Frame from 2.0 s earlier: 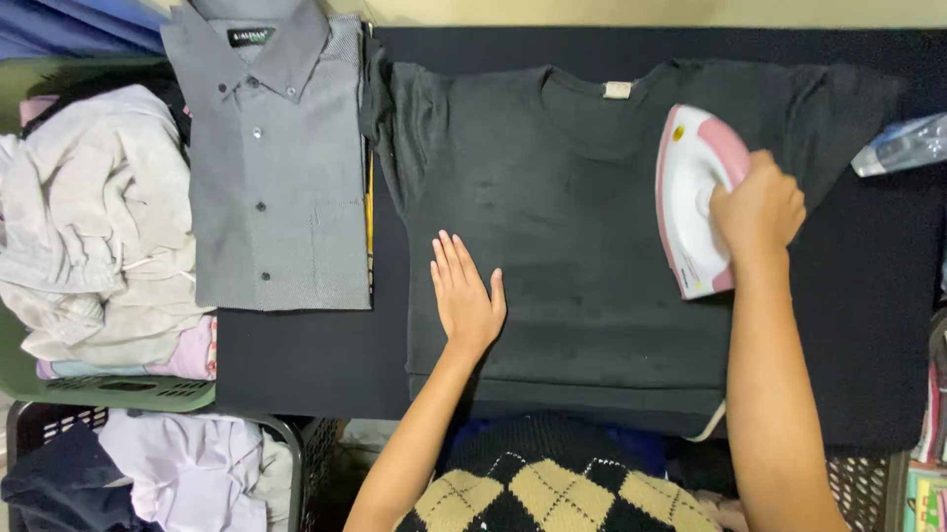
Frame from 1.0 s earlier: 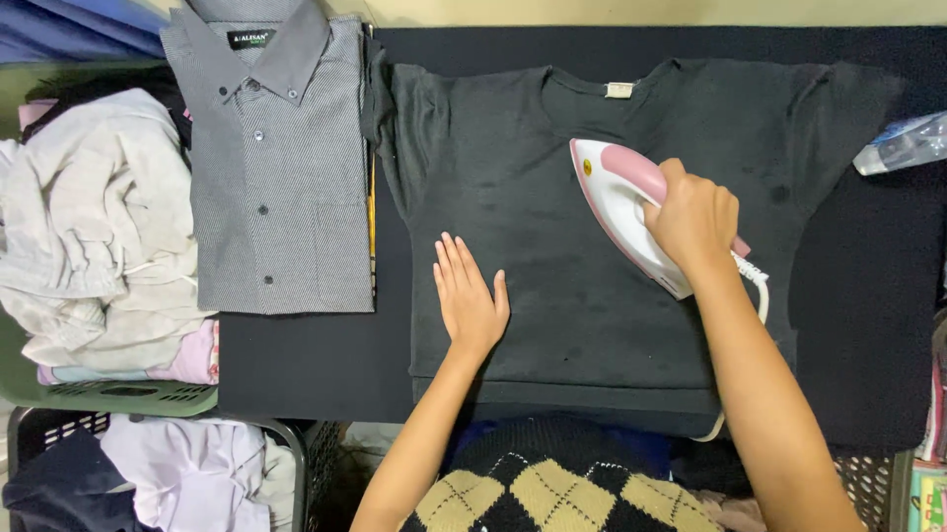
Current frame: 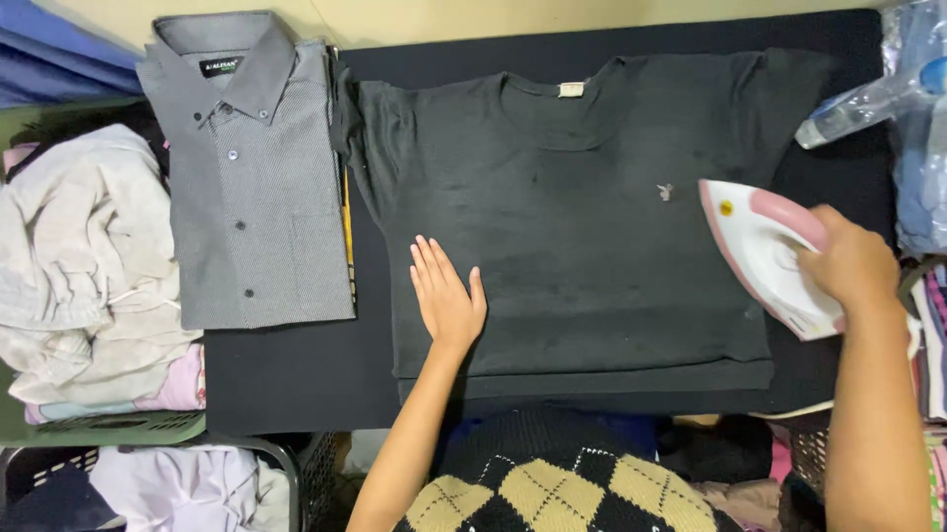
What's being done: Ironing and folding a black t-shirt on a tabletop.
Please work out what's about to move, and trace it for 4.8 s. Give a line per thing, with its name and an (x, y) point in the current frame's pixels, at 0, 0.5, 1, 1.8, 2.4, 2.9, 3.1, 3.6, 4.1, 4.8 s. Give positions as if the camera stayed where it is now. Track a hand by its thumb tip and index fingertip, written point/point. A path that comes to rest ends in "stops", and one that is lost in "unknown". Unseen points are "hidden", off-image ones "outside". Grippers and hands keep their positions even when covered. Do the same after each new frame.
black t-shirt: (577, 233) (577, 233) (512, 256) (491, 295) (568, 181) (526, 164) (513, 168) (511, 182) (569, 246) (565, 235)
pink and white iron: (777, 254) (891, 288) (885, 296) stops
left hand: (475, 269)/(429, 241) (474, 270)/(430, 242) (556, 304)/(526, 257) (559, 386)/(551, 375) (386, 130)/(375, 118) (489, 292)/(474, 293) (375, 267)/(390, 272) (334, 264)/(327, 253) (404, 354)/(382, 340) (424, 261)/(396, 229)
right hand: (796, 257)/(807, 226) (816, 247)/(857, 229) (543, 268)/(525, 254) (516, 220)/(507, 206) (861, 81)/(883, 46) (593, 266)/(593, 255) (582, 256)/(591, 245) (620, 231)/(623, 228) (751, 306)/(772, 287) (769, 141)/(790, 143)

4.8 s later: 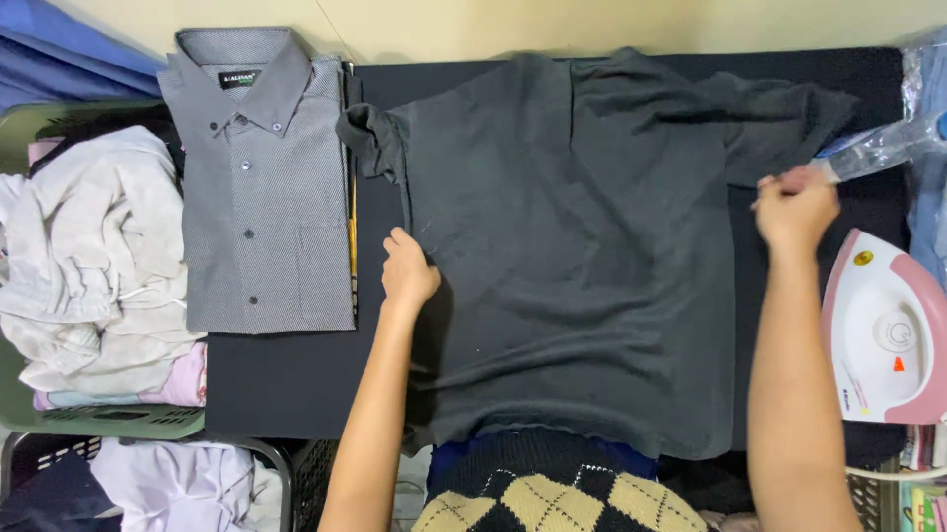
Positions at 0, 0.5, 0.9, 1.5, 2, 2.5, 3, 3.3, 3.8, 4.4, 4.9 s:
black t-shirt: (570, 251) (570, 253) (582, 198) (574, 196) (576, 213) (569, 220) (585, 195) (574, 191) stops
pink and white iron: (888, 331) (888, 331) (888, 331) (888, 331) (888, 331) (888, 331) (888, 331) (888, 331) (875, 309) (569, 270) (621, 288)
left hand: (428, 271)/(402, 238) (408, 163)/(384, 168) (386, 48)/(367, 32) (400, 300)/(393, 316) (403, 312)/(379, 298) (407, 105)/(389, 107) (412, 94)/(377, 69) (536, 265)/(515, 214) (527, 327)/(494, 272) (523, 330)/(480, 274) (513, 323)/(472, 274)
right hand: (778, 169)/(799, 171) (724, 160)/(734, 167) (810, 70)/(811, 56) (750, 297)/(762, 320) (747, 301)/(774, 295) (739, 88)/(763, 89) (757, 87)/(804, 69) (670, 248)/(713, 213) (885, 325)/(930, 314) (586, 273)/(599, 249) (656, 295)/(642, 266)

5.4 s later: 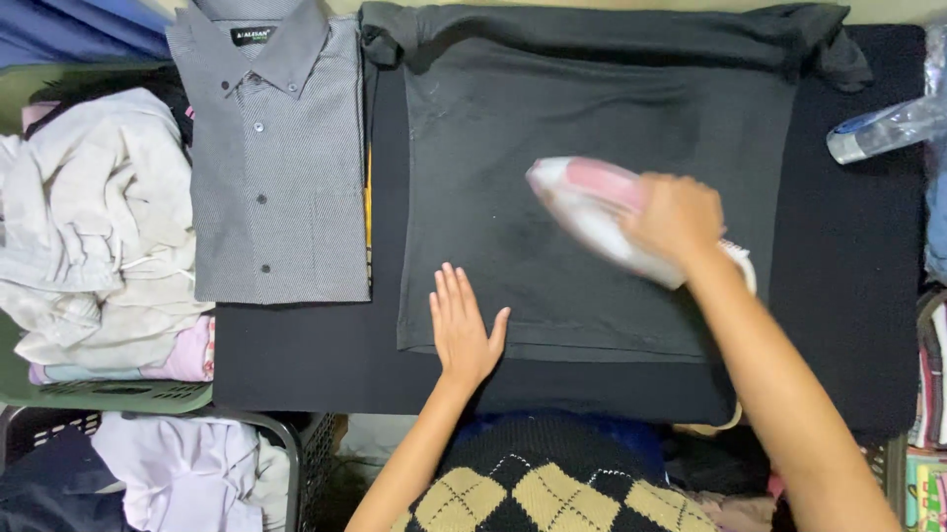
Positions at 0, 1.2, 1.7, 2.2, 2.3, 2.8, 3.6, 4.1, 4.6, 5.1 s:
black t-shirt: (592, 177) (592, 177) (592, 177) (592, 177) (592, 177) (592, 177) (592, 177) (618, 189) (614, 202) (604, 211)
pink and white iron: (614, 217) (576, 291) (594, 214) (616, 257) (707, 242) (617, 261) (875, 289) (878, 297) stops
left hand: (505, 308)/(456, 271) (447, 313)/(414, 289) (423, 319)/(410, 297) (522, 257)/(498, 222) (548, 253)/(516, 212) (549, 254)/(516, 211) (436, 197)/(407, 180) (415, 192)/(411, 199) (426, 298)/(400, 297) (416, 308)/(400, 321)
right hand: (627, 215)/(637, 201) (598, 296)/(579, 274) (618, 214)/(617, 202) (646, 261)/(650, 238) (731, 247)/(744, 234) (641, 261)/(663, 244) (814, 231)/(873, 204) (824, 208)/(844, 213) (762, 321)/(794, 321) (774, 337)/(803, 348)

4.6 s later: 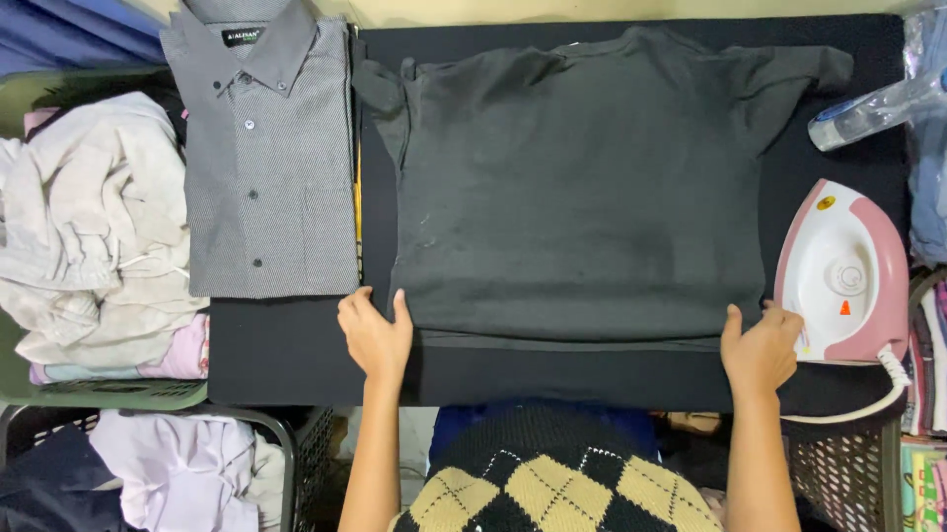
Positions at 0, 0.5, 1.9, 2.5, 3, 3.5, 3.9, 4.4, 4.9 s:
pink and white iron: (840, 276) (840, 276) (492, 205) (494, 227) (587, 213) (678, 208) (667, 163) (626, 153) (576, 126)
left hand: (397, 293)/(372, 293) (391, 304)/(375, 317) (466, 306)/(412, 279) (464, 305)/(412, 278) (463, 305)/(415, 276) (506, 233)/(467, 193) (486, 187)/(447, 150) (445, 77)/(426, 60) (378, 22)/(372, 31)
right hand: (732, 309)/(763, 307) (744, 325)/(772, 334) (486, 201)/(477, 190) (486, 229)/(476, 214) (600, 206)/(597, 187) (704, 200)/(710, 183) (691, 152)/(698, 130) (646, 167)/(638, 149) (582, 142)/(577, 122)

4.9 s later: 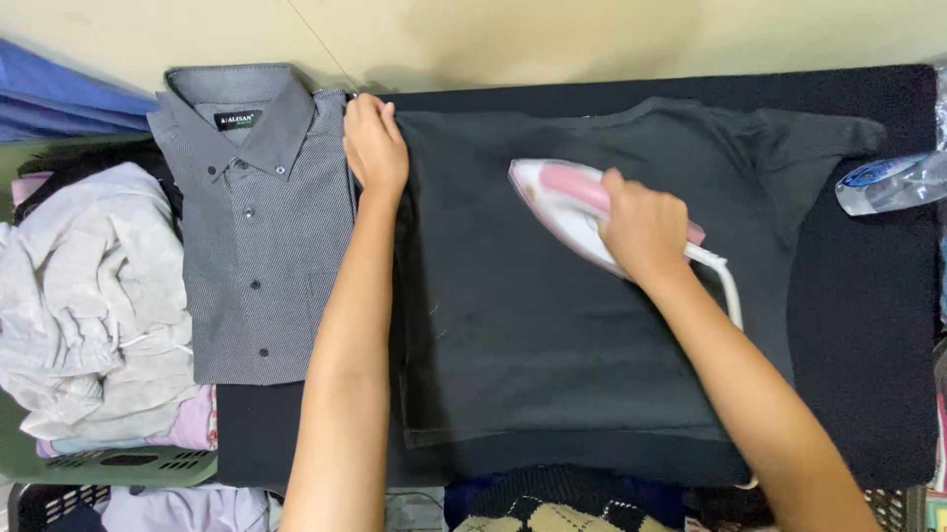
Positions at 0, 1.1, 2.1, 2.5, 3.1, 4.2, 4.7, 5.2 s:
black t-shirt: (595, 273) (601, 271) (601, 271) (601, 271) (601, 271) (669, 303) (596, 308) (573, 317)
pink and white iron: (595, 214) (501, 189) (681, 294) (803, 305) (901, 397) outside stops
left hand: (384, 103)/(379, 111) (400, 195)/(418, 150) (475, 238)/(435, 201) (478, 313)/(430, 282) (450, 325)/(401, 303) (546, 231)/(534, 237) (211, 302)/(242, 299) (362, 320)/(340, 315)
right hand: (601, 228)/(596, 207) (530, 160)/(524, 138) (698, 265)/(716, 245) (812, 287)/(832, 272) (918, 386)/outside (640, 375)/(653, 356) (781, 373)/(793, 367) (793, 361)/(781, 340)

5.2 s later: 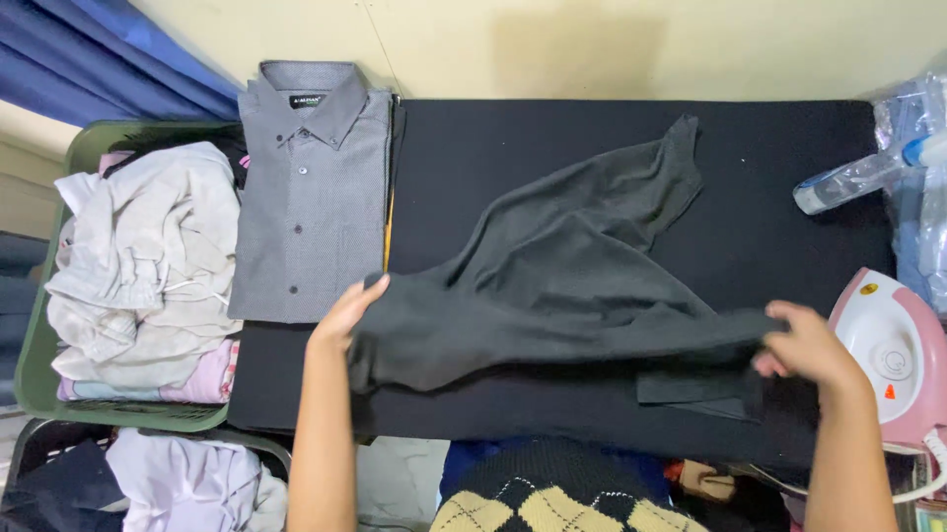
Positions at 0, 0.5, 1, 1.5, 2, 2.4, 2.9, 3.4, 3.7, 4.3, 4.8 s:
black t-shirt: (570, 288) outside (568, 223) (580, 229) (575, 239) (576, 241) (585, 237) (569, 243) (575, 234) (580, 249) (584, 242)
pink and white iron: (888, 362) (888, 362) (888, 362) (888, 362) (878, 363) (892, 384) (900, 377) stops
clear spray bottle with blue top: (861, 176) (861, 176) (861, 176) (861, 176) (861, 176) (861, 176) (874, 181) (897, 177) (888, 172) stops
left hand: (382, 275)/(360, 280) outside (356, 303)/(358, 313) (381, 354)/(373, 353) (392, 344)/(370, 344) (409, 331)/(384, 330) (424, 319)/(404, 324) (407, 325)/(388, 332) (424, 320)/(391, 339) (379, 371)/(371, 353) (363, 301)/(374, 285)
right hand: (771, 339)/(759, 321) (901, 118)/(897, 88) (776, 328)/(778, 316) (742, 367)/(747, 357) (826, 381)/(833, 369) (903, 392)/(943, 389) (821, 203)/(872, 202) (831, 214)/(885, 214) (759, 348)/(785, 362) (784, 394)/(807, 388) (807, 346)/(803, 328)

